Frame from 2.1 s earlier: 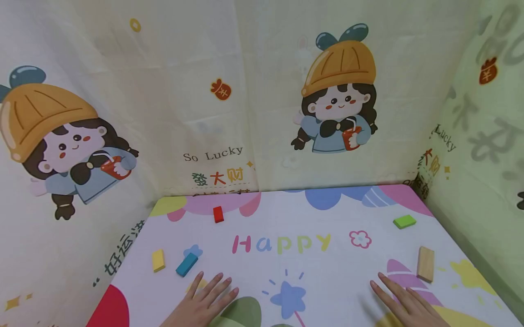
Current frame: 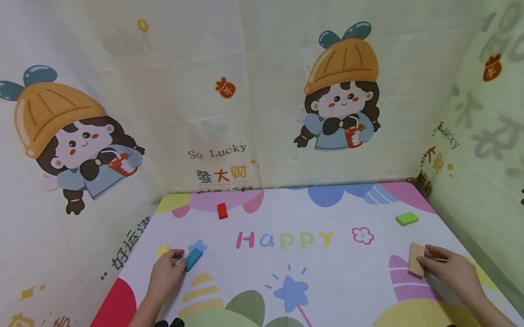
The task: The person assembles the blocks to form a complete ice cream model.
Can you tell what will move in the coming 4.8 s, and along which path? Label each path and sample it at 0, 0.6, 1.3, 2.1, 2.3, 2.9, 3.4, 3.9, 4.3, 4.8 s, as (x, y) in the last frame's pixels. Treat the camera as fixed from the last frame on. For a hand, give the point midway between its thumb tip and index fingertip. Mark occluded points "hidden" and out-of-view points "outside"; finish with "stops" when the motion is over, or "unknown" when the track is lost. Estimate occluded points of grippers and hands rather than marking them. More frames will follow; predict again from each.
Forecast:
plain wooden block: (416, 260) (393, 265) (368, 267) (351, 272) (346, 272) (330, 277) (321, 280) (313, 283) (310, 283) (305, 283)
blue block: (192, 259) (193, 258) (192, 259) (195, 260) (198, 260) (208, 257) (228, 249) (249, 239) (262, 235) (288, 241)
left hand: (181, 260) (184, 265) (182, 268) (187, 267) (189, 267) (199, 262) (221, 254) (241, 245) (255, 239) (280, 243)
right hand: (426, 254) (398, 259) (373, 261) (355, 265) (349, 266) (334, 271) (323, 275) (318, 280) (315, 283) (310, 282)

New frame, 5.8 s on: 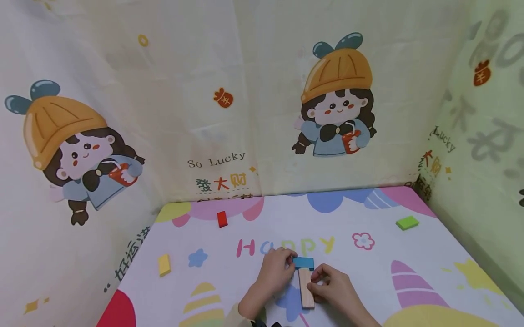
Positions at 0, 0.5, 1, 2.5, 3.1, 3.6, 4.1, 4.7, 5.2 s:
green block: (407, 223) (407, 223) (407, 223) (407, 223) (403, 222) (396, 224) (381, 227) (360, 226) (341, 230)
left hand: (296, 264) (309, 279) (311, 300) stops
right hand: (311, 288) (317, 280) (362, 265) (426, 220) (420, 216) (411, 222) (395, 226) (372, 227) (351, 231)

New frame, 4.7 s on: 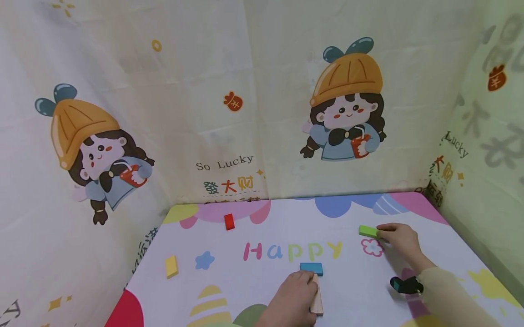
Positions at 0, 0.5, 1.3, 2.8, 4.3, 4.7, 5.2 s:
green block: (369, 232) (350, 234) (328, 240) (310, 258) stops
left hand: (316, 308) (317, 308) (317, 307) (319, 307) (272, 267) (255, 249) (230, 226)
right hand: (382, 233) (360, 236) (338, 240) (320, 259) (312, 297) stops

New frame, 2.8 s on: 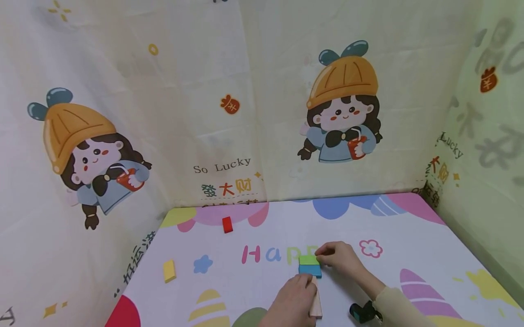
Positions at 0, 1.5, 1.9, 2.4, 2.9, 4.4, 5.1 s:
red block: (228, 224) (228, 224) (228, 224) (229, 223) (229, 223) (279, 231) (299, 239)
left hand: (318, 309) (270, 269) (253, 251) (228, 228) (227, 228) (275, 233) (293, 241)
right hand: (318, 261) (311, 300) (311, 300) stops

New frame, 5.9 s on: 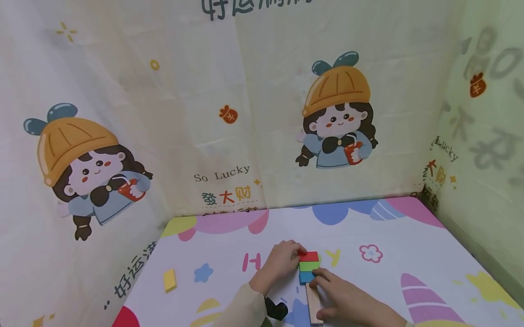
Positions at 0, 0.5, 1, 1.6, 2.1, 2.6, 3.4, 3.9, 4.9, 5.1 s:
yellow block: (169, 280) (169, 280) (169, 280) (169, 280) (169, 280) (174, 275) (181, 267) (196, 258) (244, 241) (252, 240)
left hand: (304, 260) (290, 255) (257, 258) (233, 263) (209, 261) (172, 270) (173, 272) (190, 263) (240, 245) (249, 243)

